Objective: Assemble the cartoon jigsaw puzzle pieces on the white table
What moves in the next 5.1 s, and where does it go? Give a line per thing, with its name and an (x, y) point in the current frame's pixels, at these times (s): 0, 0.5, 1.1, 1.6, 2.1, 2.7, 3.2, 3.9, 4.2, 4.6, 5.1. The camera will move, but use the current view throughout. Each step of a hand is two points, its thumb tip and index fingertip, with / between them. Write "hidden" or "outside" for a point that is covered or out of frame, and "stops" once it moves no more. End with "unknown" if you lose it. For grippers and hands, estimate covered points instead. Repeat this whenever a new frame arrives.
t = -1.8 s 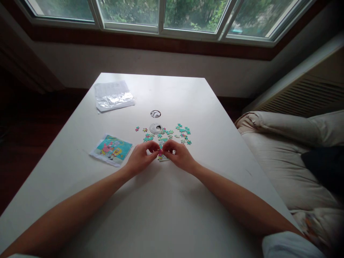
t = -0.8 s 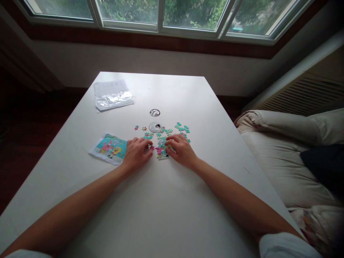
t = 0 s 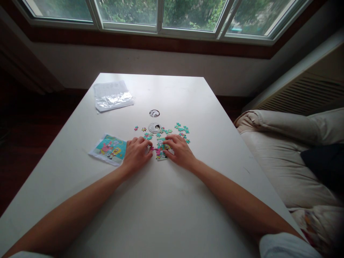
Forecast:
left hand: (152, 150)/(153, 147) (152, 150)/(153, 146) (151, 151)/(152, 150) (152, 150)/(154, 147) (152, 151)/(152, 149) (153, 154)/(154, 150) (153, 153)/(155, 152) (151, 156)/(153, 155) (153, 153)/(155, 152) (154, 148)/(155, 149) (153, 146)/(153, 144)

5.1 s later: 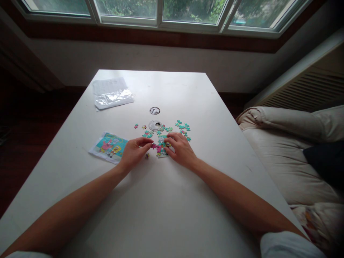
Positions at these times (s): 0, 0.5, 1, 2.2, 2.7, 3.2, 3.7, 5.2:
left hand: (153, 144)/(154, 142) (154, 144)/(155, 142) (159, 149)/(160, 146) (154, 151)/(155, 152) (154, 151)/(154, 152) (154, 151)/(154, 151) (154, 151)/(154, 152) (154, 149)/(155, 149)
right hand: (166, 148)/(164, 143) (160, 151)/(160, 150) (161, 147)/(161, 149) (162, 153)/(160, 149) stops

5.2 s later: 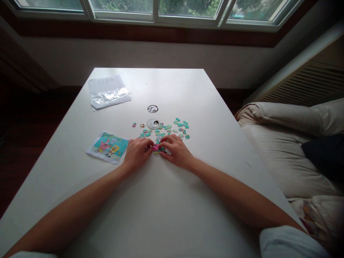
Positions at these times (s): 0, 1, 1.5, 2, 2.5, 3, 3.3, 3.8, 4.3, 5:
left hand: (153, 147)/(154, 148) (153, 152)/(157, 152) (153, 155)/(156, 155) (153, 156)/(156, 155) (147, 154)/(146, 152) (143, 158)/(146, 152) (145, 154)/(147, 153) (145, 153)/(146, 152) (146, 162)/(144, 160) (146, 163)/(145, 160)
right hand: (160, 153)/(158, 148) (160, 153)/(158, 148) (168, 141)/(167, 141) (173, 136)/(172, 137) (173, 136)/(171, 137) (175, 133)/(173, 135) (181, 137)/(180, 138) (175, 148)/(179, 149) (185, 130)/(185, 129) (181, 132)/(181, 130)

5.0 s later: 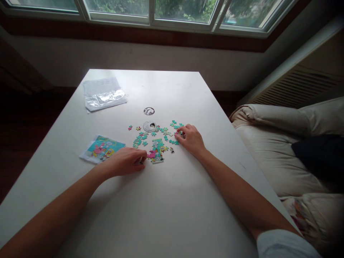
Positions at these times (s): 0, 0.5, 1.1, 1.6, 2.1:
pink and teal jigsaw piece: (179, 133) (179, 135) (177, 137) (173, 136) (163, 148)
left hand: (142, 166)/(141, 164) (142, 166)/(142, 164) (142, 165)/(141, 163) (144, 165)/(142, 163) (151, 153)/(148, 157)
right hand: (177, 134)/(177, 132) (178, 135)/(177, 134) (177, 137)/(177, 136) (174, 138)/(172, 136) (164, 148)/(164, 145)

